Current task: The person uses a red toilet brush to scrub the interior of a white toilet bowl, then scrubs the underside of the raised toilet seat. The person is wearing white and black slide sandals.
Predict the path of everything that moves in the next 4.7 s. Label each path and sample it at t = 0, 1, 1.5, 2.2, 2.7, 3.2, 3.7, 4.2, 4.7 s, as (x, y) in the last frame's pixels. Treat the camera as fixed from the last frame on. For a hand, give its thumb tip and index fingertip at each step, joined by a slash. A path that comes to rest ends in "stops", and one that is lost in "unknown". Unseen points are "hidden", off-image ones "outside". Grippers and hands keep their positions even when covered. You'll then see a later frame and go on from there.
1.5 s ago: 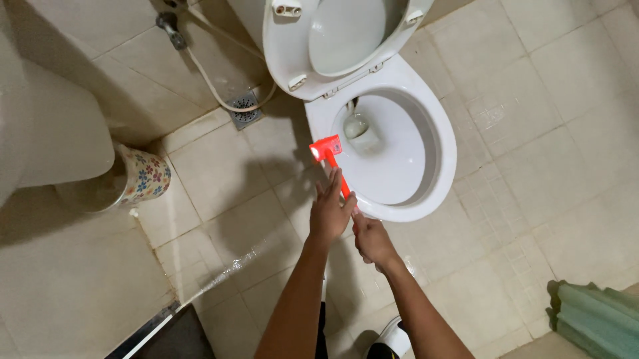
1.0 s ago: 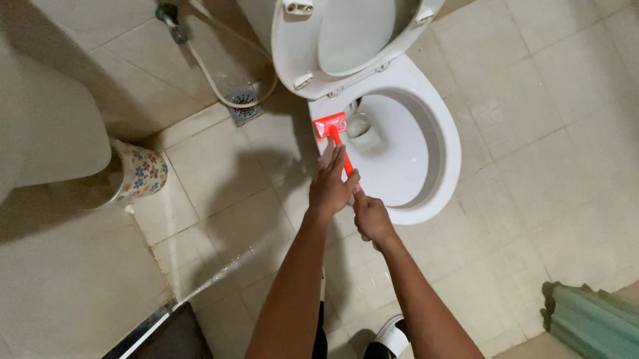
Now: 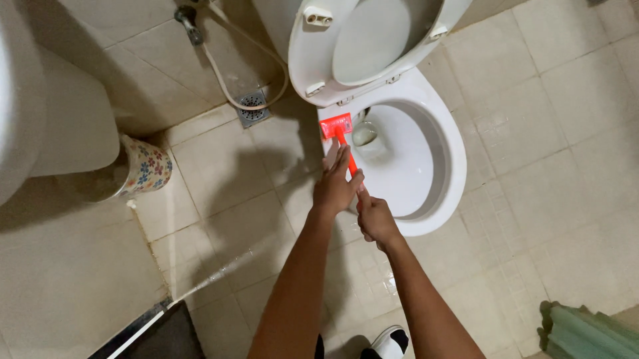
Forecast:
red toilet brush: (347, 153) (345, 161) (351, 199) (356, 161) (351, 145) (351, 144) (351, 145) (336, 125) (325, 94)
left hand: (362, 174)/(346, 146) (359, 185)/(345, 157) (371, 225)/(349, 197) (373, 181)/(352, 155) (370, 166)/(349, 139) (367, 160)/(345, 134) (368, 166)/(347, 141) (357, 164)/(336, 135) (345, 137)/(327, 101)
right hand: (361, 184)/(363, 213) (358, 197)/(357, 226) (374, 240)/(377, 267) (378, 195)/(384, 221) (374, 177)/(375, 199) (368, 174)/(367, 186) (366, 174)/(364, 184) (354, 166)/(345, 172) (341, 144)/(329, 150)

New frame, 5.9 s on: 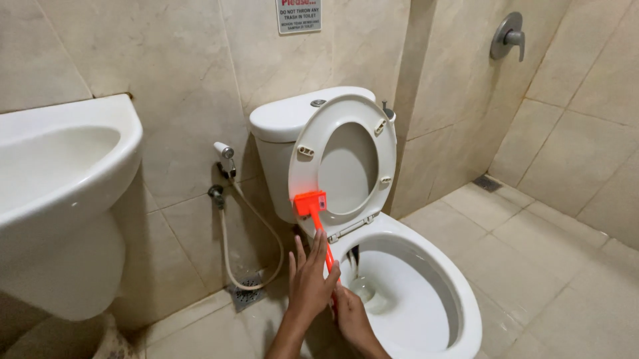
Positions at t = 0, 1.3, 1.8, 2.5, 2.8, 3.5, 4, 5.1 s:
red toilet brush: (321, 232) (355, 173) (384, 155) (407, 151) (404, 153) (361, 163) (397, 149) (352, 174)
left hand: (337, 265)/(322, 233) (379, 205)/(357, 174) (409, 182)/(387, 149) (423, 177)/(409, 147) (418, 179)/(405, 149) (384, 189)/(360, 162) (414, 175)/(399, 142) (375, 202)/(352, 177)
right hand: (338, 286)/(329, 304) (380, 224)/(367, 235) (406, 201)/(398, 220) (421, 197)/(410, 217) (418, 196)/(406, 217) (389, 205)/(386, 231) (413, 191)/(404, 214) (380, 220)/(377, 243)

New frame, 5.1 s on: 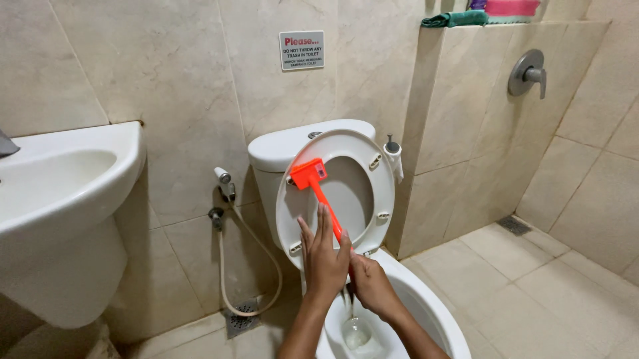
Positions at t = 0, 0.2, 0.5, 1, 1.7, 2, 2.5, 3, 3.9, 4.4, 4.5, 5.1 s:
red toilet brush: (324, 204) (332, 195) (359, 180) (379, 192) (357, 188) (334, 203) (368, 185) (387, 186) (355, 185) (336, 196) (341, 189) (384, 186)
left hand: (345, 234)/(324, 207) (355, 225)/(333, 197) (380, 208)/(359, 176) (395, 218)/(382, 189) (375, 215)/(355, 184) (355, 232)/(333, 205) (387, 213)/(368, 181) (403, 211)/(388, 178) (376, 213)/(357, 182) (360, 223)/(337, 194) (366, 218)/(344, 189) (399, 212)/(388, 181)
right hand: (352, 252)/(348, 276) (360, 242)/(357, 269) (384, 225)/(377, 252) (399, 232)/(392, 264) (379, 230)/(374, 258) (364, 249)/(361, 277) (389, 232)/(377, 244) (405, 231)/(392, 246) (383, 229)/(372, 252) (368, 241)/(360, 262) (371, 234)/(360, 256) (404, 227)/(393, 253)

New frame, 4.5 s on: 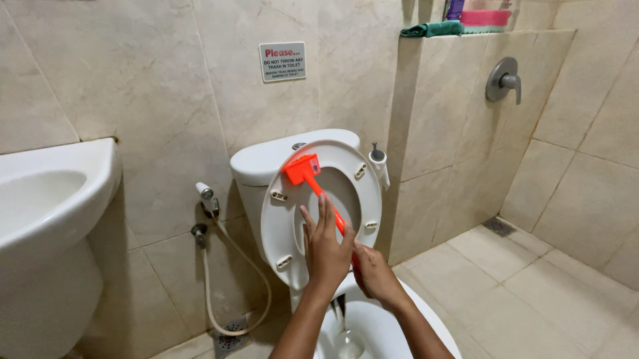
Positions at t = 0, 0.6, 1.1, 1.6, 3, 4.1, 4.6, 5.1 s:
red toilet brush: (323, 197) (365, 192) (327, 194) (313, 212) (393, 208) (396, 223) (398, 210) (402, 247)
left hand: (349, 225)/(326, 197) (381, 217)/(369, 187) (349, 220)/(331, 192) (335, 238)/(316, 213) (408, 228)/(397, 203) (418, 251)/(403, 222) (416, 235)/(400, 205) (424, 276)/(406, 246)
right hand: (356, 241)/(346, 264) (387, 231)/(378, 258) (361, 236)/(355, 262) (346, 256)/(342, 282) (410, 247)/(400, 259) (420, 264)/(413, 277) (418, 245)/(412, 262) (427, 286)/(423, 303)

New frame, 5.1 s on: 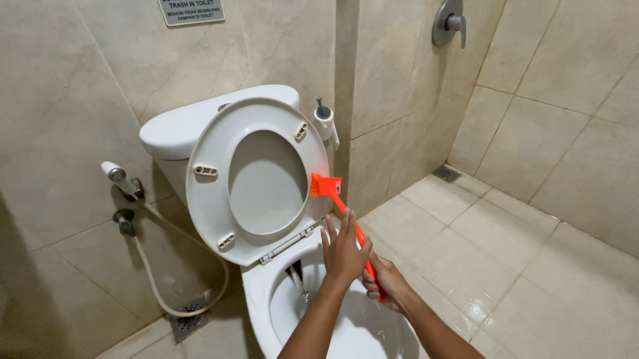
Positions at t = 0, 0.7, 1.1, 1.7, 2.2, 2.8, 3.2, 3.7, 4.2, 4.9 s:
red toilet brush: (345, 212) (335, 191) (336, 192) (338, 212) (335, 187) (317, 188) (242, 221) (219, 231) (224, 257) (229, 264)
left hand: (368, 239)/(350, 210) (355, 222)/(339, 190) (354, 221)/(337, 190) (357, 241)/(339, 210) (352, 215)/(335, 184) (336, 225)/(316, 190) (275, 265)/(249, 234) (252, 269)/(226, 243) (253, 298)/(227, 271) (257, 305)/(233, 280)
right hand: (371, 248)/(368, 266) (354, 234)/(349, 250) (354, 231)/(348, 247) (357, 250)/(353, 269) (354, 225)/(346, 240) (339, 239)/(326, 252) (290, 280)/(280, 290) (262, 289)/(255, 295) (265, 310)/(267, 324) (270, 317)/(271, 331)

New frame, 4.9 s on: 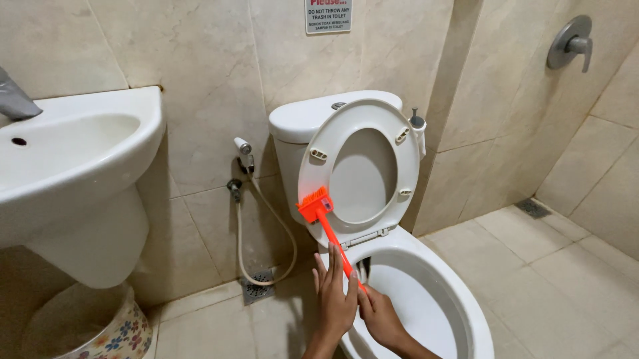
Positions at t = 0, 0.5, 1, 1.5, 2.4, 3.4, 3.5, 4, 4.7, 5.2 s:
red toilet brush: (332, 233) (336, 213) (336, 216) (334, 224) (341, 235) (357, 259) (360, 260) (407, 251) (415, 248) (369, 271)
left hand: (353, 274)/(335, 247) (361, 252)/(338, 226) (362, 252)/(339, 226) (360, 263)/(336, 237) (369, 270)/(344, 244) (386, 287)/(362, 261) (390, 289)/(365, 262) (430, 274)/(410, 250) (432, 273)/(413, 250) (387, 298)/(369, 272)
right hand: (358, 289)/(356, 302) (366, 267)/(364, 282) (366, 268)/(365, 276) (366, 279)/(364, 289) (375, 279)/(378, 293) (396, 292)/(392, 314) (399, 291)/(399, 314) (436, 283)/(438, 308) (436, 283)/(435, 308) (396, 299)/(406, 329)

